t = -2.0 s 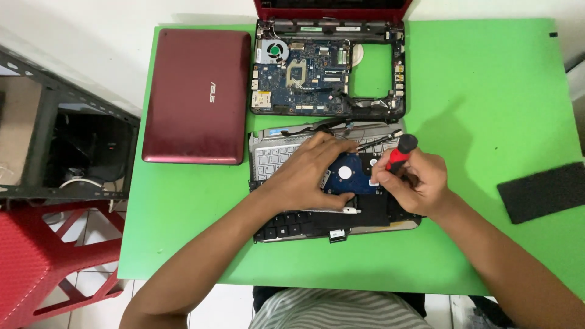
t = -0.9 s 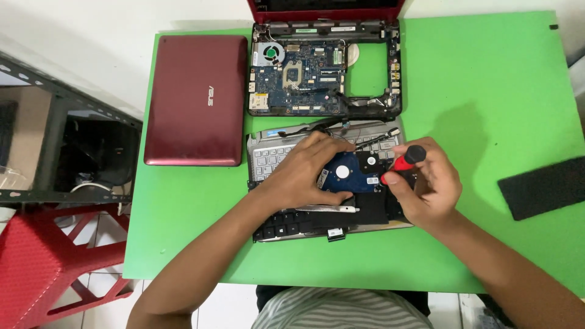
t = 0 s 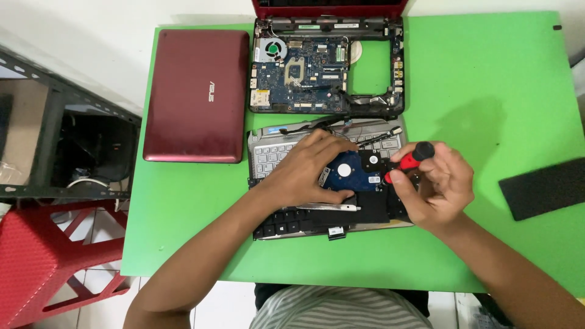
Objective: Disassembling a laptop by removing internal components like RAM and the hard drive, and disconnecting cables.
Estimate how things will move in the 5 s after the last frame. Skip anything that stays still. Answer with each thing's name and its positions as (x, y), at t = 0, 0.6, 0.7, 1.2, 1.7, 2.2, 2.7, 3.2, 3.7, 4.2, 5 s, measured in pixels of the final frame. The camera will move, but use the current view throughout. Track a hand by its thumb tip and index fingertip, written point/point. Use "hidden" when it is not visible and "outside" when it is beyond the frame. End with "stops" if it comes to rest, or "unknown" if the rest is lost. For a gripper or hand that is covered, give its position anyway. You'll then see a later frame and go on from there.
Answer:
red and black screwdriver: (408, 163) (402, 176) (404, 176) (403, 161) (406, 161) (404, 161) (407, 162) (409, 158) (426, 145) (427, 137) (413, 137)
right hand: (397, 176)/(441, 142) (387, 183)/(409, 159) (392, 179)/(407, 160) (388, 177)/(411, 154) (391, 172)/(415, 150) (386, 177)/(413, 154) (386, 174)/(411, 156) (387, 171)/(409, 150) (413, 153)/(419, 143) (414, 146)/(423, 136) (400, 145)/(409, 128)

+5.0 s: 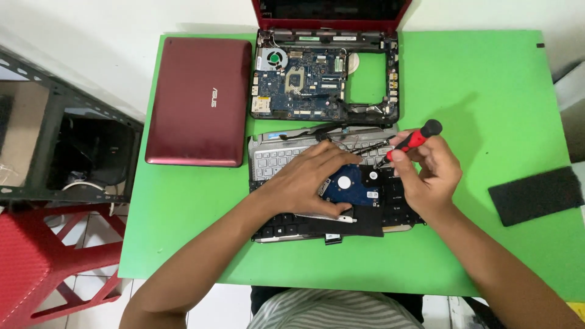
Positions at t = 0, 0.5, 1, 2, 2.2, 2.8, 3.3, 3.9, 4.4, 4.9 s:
right hand: (396, 151)/(404, 135) (399, 152)/(414, 133) (396, 155)/(416, 138) (402, 150)/(408, 135) (405, 148)/(402, 131) (409, 148)/(404, 134) (403, 155)/(413, 142) (413, 150)/(411, 133) (407, 147)/(402, 132) (411, 153)/(400, 128)

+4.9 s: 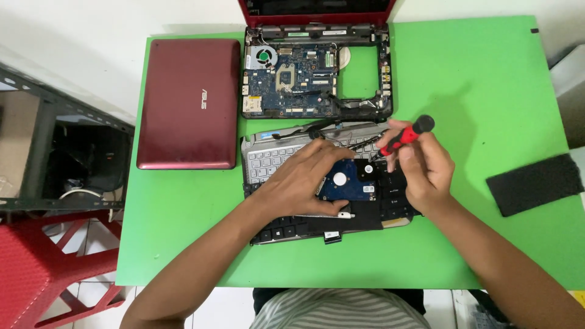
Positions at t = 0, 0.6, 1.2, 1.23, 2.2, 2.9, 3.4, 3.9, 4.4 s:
red and black screwdriver: (402, 139) (411, 138) (463, 110) (458, 111) (423, 125) (417, 131) (416, 132) (405, 151) (396, 164)
laptop hard drive with blue circuit board: (346, 180) (346, 180) (348, 172) (349, 174) (368, 213) (371, 221) (379, 232) (370, 216) (355, 164)
left hand: (345, 204)/(354, 154) (345, 204)/(353, 154) (358, 193)/(345, 153) (359, 197)/(344, 158) (363, 244)/(353, 208) (359, 248)/(355, 221) (367, 255)/(367, 247) (361, 243)/(360, 214) (357, 194)/(334, 141)
right hand: (405, 148)/(392, 123) (397, 147)/(395, 136) (465, 109)/(457, 111) (460, 109)/(452, 111) (425, 120)/(414, 124) (418, 122)/(408, 127) (419, 123)/(407, 128) (399, 145)/(388, 150) (387, 159)/(380, 166)

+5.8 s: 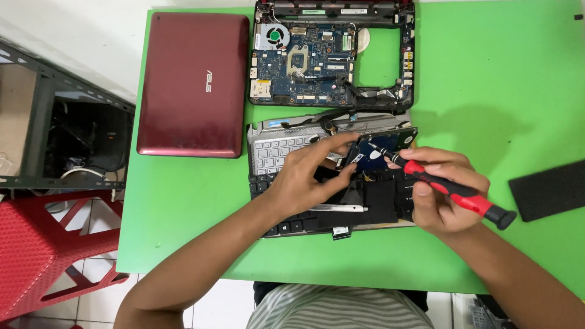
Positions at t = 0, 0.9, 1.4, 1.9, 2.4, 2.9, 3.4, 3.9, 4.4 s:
red and black screwdriver: (441, 185) (432, 184) (425, 169) (414, 123) (442, 121) (466, 108) (452, 114) (440, 119) (426, 127)
laptop hard drive with blue circuit board: (382, 151) (379, 150) (372, 139) (378, 140) (395, 140) (419, 115) (405, 125) (397, 140) (385, 152)
small black drive connector bracket: (353, 151) (351, 150) (339, 132) (335, 131) (319, 126) (315, 116) (328, 123) (330, 138) (337, 144)
left hand: (352, 169)/(354, 137) (352, 167)/(353, 132) (337, 143)/(342, 121) (331, 142)/(332, 116) (311, 120)/(315, 128) (311, 120)/(314, 120) (324, 130)/(326, 134) (331, 140)/(330, 146) (337, 149)/(335, 157)
right hand: (422, 186)/(438, 169) (416, 187)/(430, 170) (408, 174)/(413, 161) (401, 140)/(403, 129) (413, 141)/(414, 129) (442, 119)/(444, 117) (428, 129)/(431, 124) (418, 142)/(423, 135) (405, 152)/(412, 142)

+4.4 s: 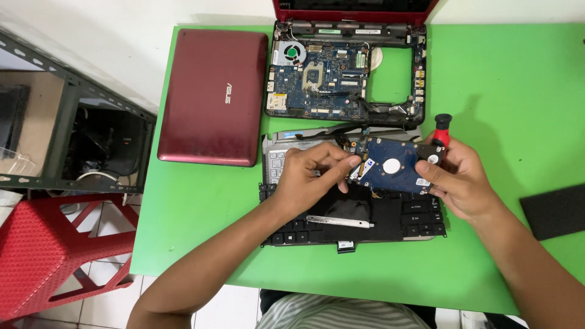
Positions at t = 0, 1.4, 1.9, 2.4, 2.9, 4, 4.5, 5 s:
red and black screwdriver: (440, 143) (435, 151) (426, 148) (422, 154) (414, 160) (426, 187) (439, 182) (443, 171)
laptop hard drive with blue circuit board: (399, 166) (392, 175) (388, 162) (391, 167) (383, 171) (380, 189) (387, 182) (391, 172)
small black drive connector bracket: (355, 157) (350, 156) (355, 142) (361, 135) (355, 143) (327, 135) (352, 139) (355, 141)
left hand: (355, 162)/(351, 170) (354, 166)/(351, 166) (344, 148)/(350, 144) (346, 152)/(351, 132) (341, 146)/(347, 154) (325, 135)/(336, 137) (338, 141)/(345, 141) (341, 144)/(344, 140)
right hand: (419, 167)/(425, 158) (408, 180)/(416, 165) (404, 168)/(409, 161) (397, 184)/(396, 166) (392, 188)/(391, 173) (387, 206)/(405, 194) (396, 202)/(418, 185) (399, 189)/(420, 181)

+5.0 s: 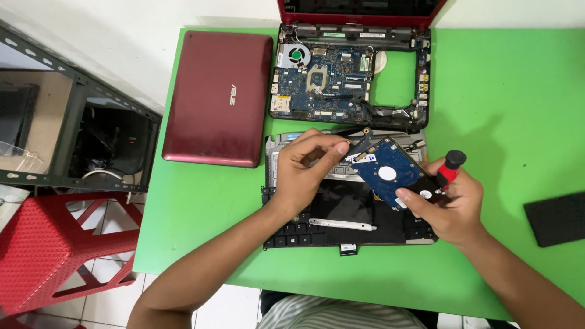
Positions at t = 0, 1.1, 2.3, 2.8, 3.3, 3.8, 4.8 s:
red and black screwdriver: (445, 176) (442, 170) (430, 156) (429, 150) (428, 152) (433, 160) (447, 211)
laptop hard drive with blue circuit board: (394, 176) (392, 176) (406, 173) (415, 160) (410, 162) (390, 172) (398, 172)
small black drive connector bracket: (357, 144) (359, 146) (365, 153) (370, 165) (356, 151) (341, 149) (353, 176)
left hand: (344, 148)/(346, 143) (348, 151)/(351, 149) (360, 178)/(369, 140) (363, 186)/(368, 158) (340, 146)/(349, 147) (322, 135)/(331, 138) (338, 148)/(363, 150)
right hand: (401, 193)/(423, 186) (402, 193)/(422, 183) (429, 180)/(412, 170) (431, 161)/(413, 167) (425, 160)/(420, 178) (404, 181)/(406, 157) (423, 177)/(425, 177)

